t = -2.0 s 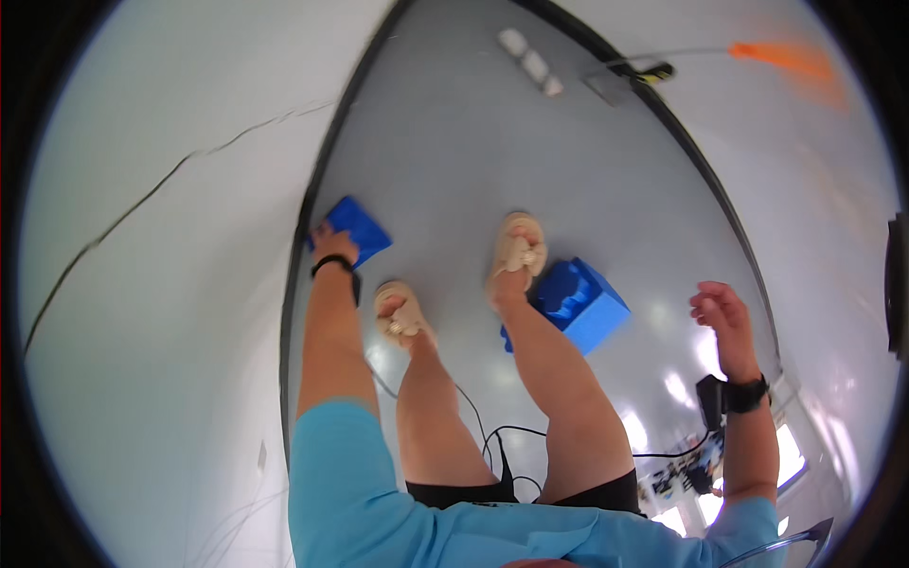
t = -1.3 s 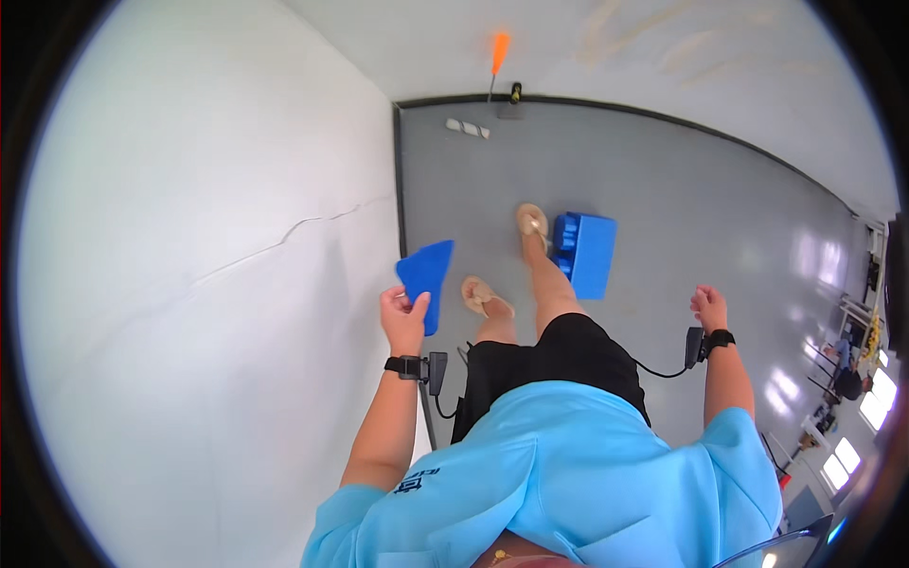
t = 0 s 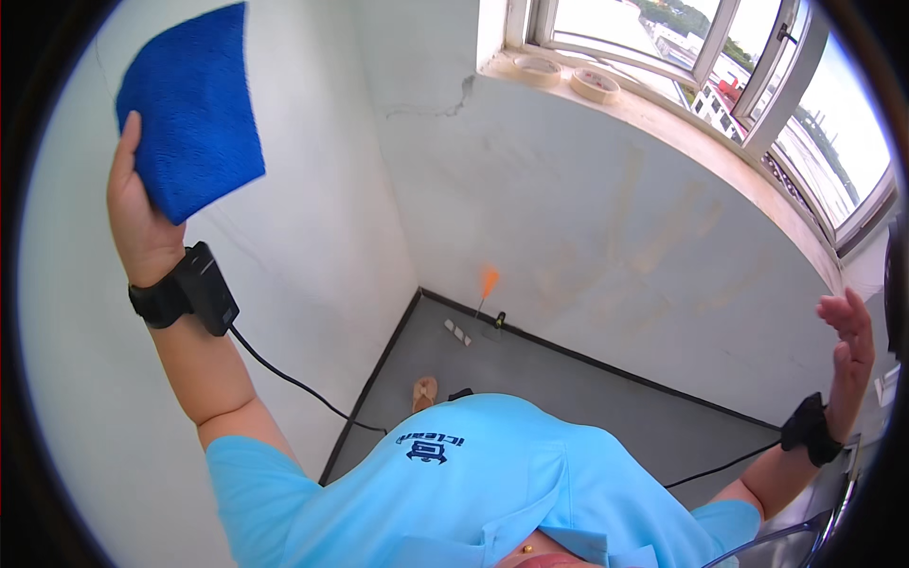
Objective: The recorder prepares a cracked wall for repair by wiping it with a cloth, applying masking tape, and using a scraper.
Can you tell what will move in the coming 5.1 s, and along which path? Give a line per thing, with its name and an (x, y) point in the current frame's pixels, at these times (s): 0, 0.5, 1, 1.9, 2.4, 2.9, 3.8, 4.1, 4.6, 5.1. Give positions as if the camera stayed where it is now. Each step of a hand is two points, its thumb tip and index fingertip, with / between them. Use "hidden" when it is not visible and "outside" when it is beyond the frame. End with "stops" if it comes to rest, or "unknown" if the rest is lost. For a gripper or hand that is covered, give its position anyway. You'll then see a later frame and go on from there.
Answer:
blue cloth: (196, 114) (375, 87) (389, 58) (183, 205) (352, 131) (416, 106) (444, 91) (392, 78) (371, 79) (355, 58)
left hand: (145, 115)/(176, 104) (353, 57)/(381, 62) (367, 41)/(388, 34) (126, 206)/(135, 178) (342, 111)/(341, 107) (420, 114)/(408, 99) (479, 100)/(465, 70) (394, 77)/(370, 59) (359, 69)/(355, 68) (385, 55)/(364, 37)
right hand: (840, 346)/(843, 289) (776, 559)/(787, 552) unknown

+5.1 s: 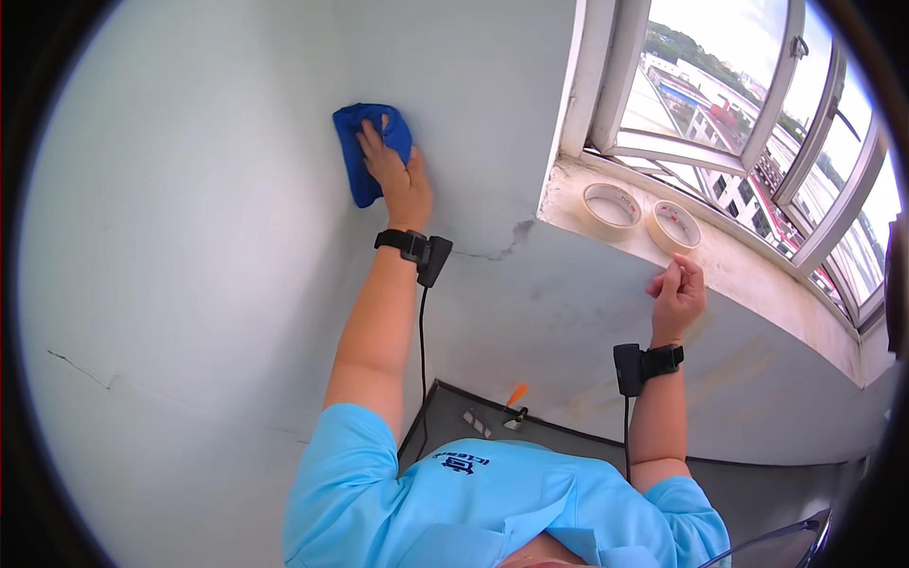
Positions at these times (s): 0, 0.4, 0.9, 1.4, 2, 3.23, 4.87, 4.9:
blue cloth: (371, 149) (443, 167) (447, 172) (415, 287) (417, 262) (414, 251) (555, 269) (552, 269)
left hand: (414, 145)/(384, 116) (493, 185)/(470, 143) (490, 202)/(464, 164) (410, 277)/(397, 274) (427, 248)/(404, 247) (430, 236)/(399, 232) (579, 308)/(597, 275) (579, 309)/(596, 276)

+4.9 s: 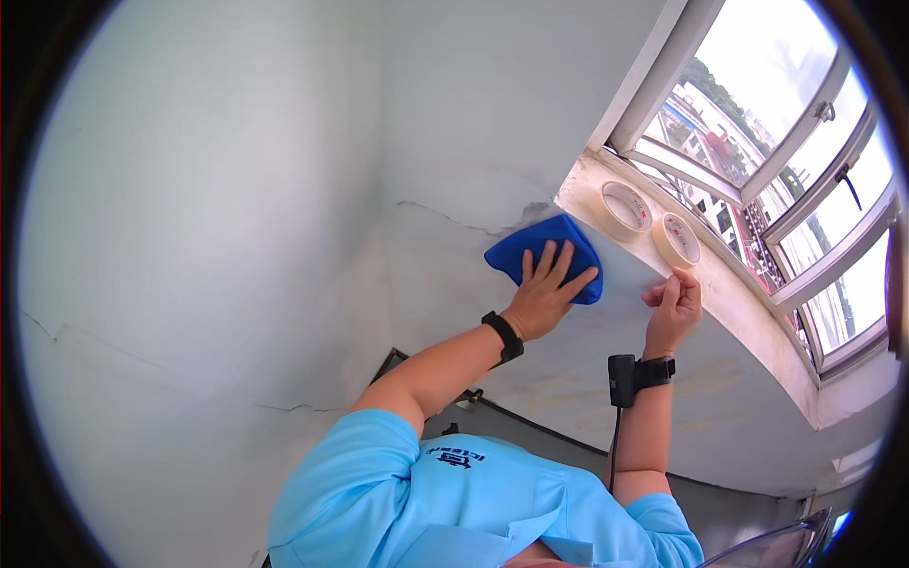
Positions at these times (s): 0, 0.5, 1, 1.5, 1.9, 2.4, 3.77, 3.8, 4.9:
blue cloth: (545, 257) (433, 289) (402, 199) (432, 170) (500, 199) (511, 253) (481, 369) (483, 368) (562, 373)
left hand: (564, 301)/(589, 272) (427, 277)/(420, 262) (423, 188)/(388, 171) (479, 175)/(454, 136) (539, 232)/(544, 192) (539, 291)/(552, 251) (468, 345)/(479, 333) (471, 349)/(481, 337) (464, 387)/(481, 369)
right hand: (675, 276)/(672, 270) (678, 274)/(675, 269) (674, 273)/(671, 268) (672, 273)/(669, 268) (672, 274)/(669, 270) (675, 271)/(670, 266) (512, 352)/(495, 342) (512, 353)/(489, 344) (583, 378)/(584, 340)

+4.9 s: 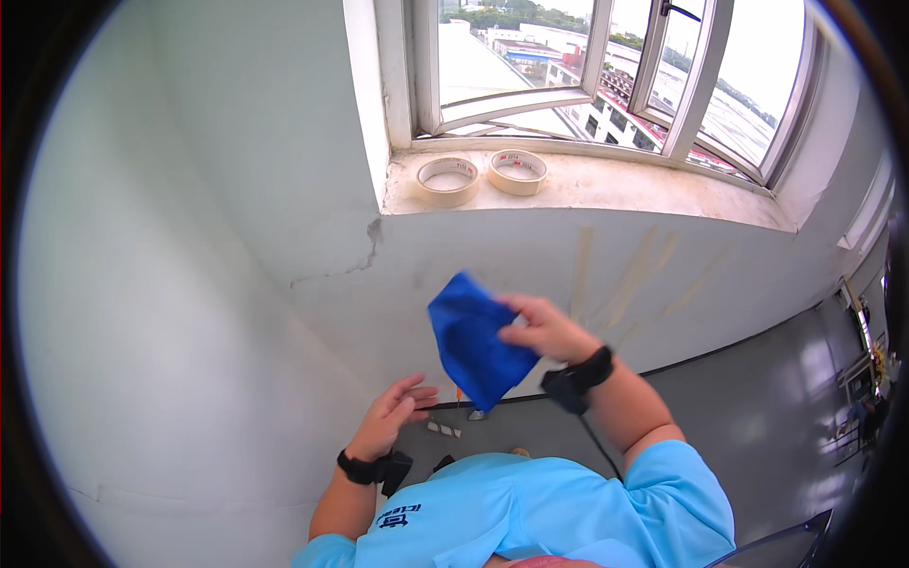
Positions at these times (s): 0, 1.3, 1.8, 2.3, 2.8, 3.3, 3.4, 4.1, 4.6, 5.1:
blue cloth: (480, 341) (625, 115) (524, 101) (500, 157) (493, 134) stops
right hand: (503, 334)/(485, 302) (646, 116)/(637, 89) (561, 91)/(549, 64) (514, 159)/(502, 143) (556, 193)/(534, 163) (545, 368)/(538, 354) (550, 368)/(545, 354) (609, 299)/(614, 295) (579, 320)/(577, 327) (589, 358)/(585, 355)

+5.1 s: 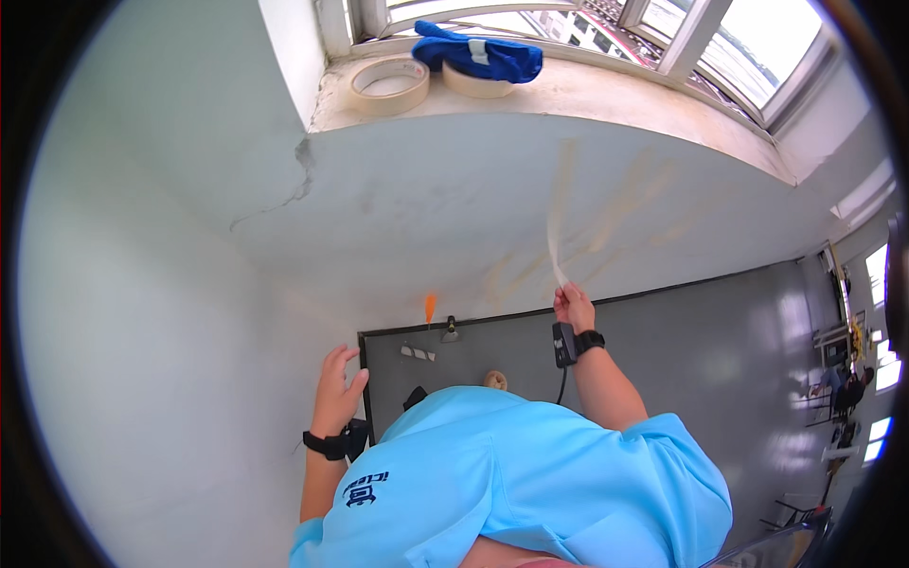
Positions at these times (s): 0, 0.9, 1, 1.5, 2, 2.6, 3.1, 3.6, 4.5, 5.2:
masking tape strip: (555, 216) (614, 242) (609, 251) (437, 264) (278, 218) (277, 174) (270, 161) (275, 158) (268, 158) (264, 159)
left hand: (363, 374)/(355, 353) (553, 147)/(551, 144) (553, 166)/(550, 166) (315, 266)/(310, 269) (182, 245)/(180, 250) (194, 217)/(192, 207) (197, 214)/(185, 196) stops
right hand: (564, 285)/(561, 282) (657, 317)/(656, 308) (660, 312)/(658, 304) (615, 239)/(612, 221) (487, 181)/(486, 177) (462, 132)/(468, 133) (433, 133)/(440, 132) (427, 126)/(436, 125) stops

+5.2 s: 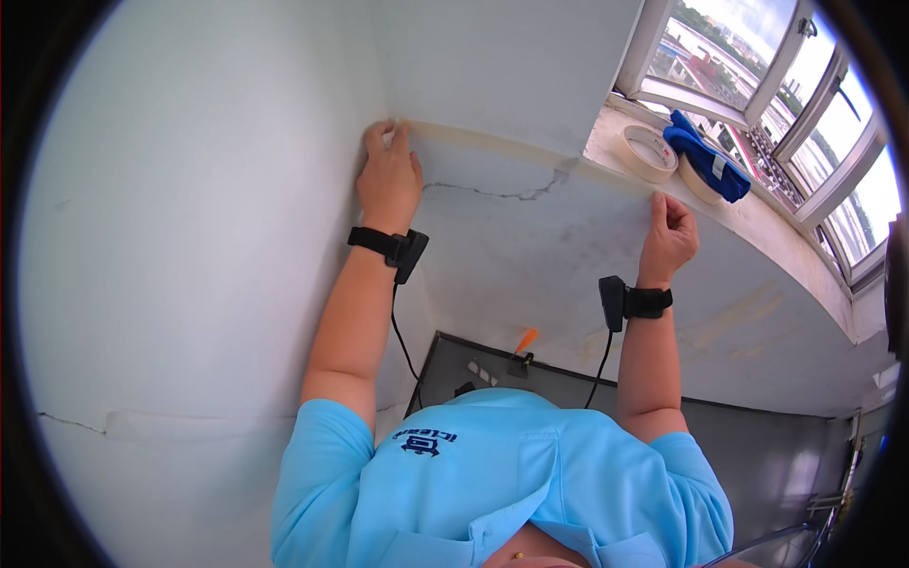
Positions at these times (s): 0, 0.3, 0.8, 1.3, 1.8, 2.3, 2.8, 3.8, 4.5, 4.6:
masking tape strip: (533, 153) (535, 151) (540, 155) (532, 153) (555, 158) (526, 198) stops
masking tape strip: hidden hidden hidden hidden hidden (729, 319) (701, 311) (682, 333) (691, 348) (685, 347)
masking tape strip: hidden hidden hidden hidden hidden (748, 349) (748, 349) (748, 349) (696, 330) (691, 338)
left hand: (409, 154)/(405, 128) (414, 160)/(400, 128) (477, 184)/(453, 136) (550, 226)/(553, 170) (614, 260)/(639, 214) (598, 287)/(624, 249) (591, 369)/(605, 344) (625, 351)/(627, 350) (616, 357)/(609, 348) (615, 363)/(606, 353)
right hand: (661, 195)/(662, 200) (665, 197)/(668, 202) (680, 231)/(682, 230) (688, 275)/(689, 275) (704, 377)/(705, 377) (712, 375)/(713, 375) (671, 352)/(676, 347) (662, 377)/(659, 381) (666, 397)/(663, 399) (657, 396)/(654, 395)

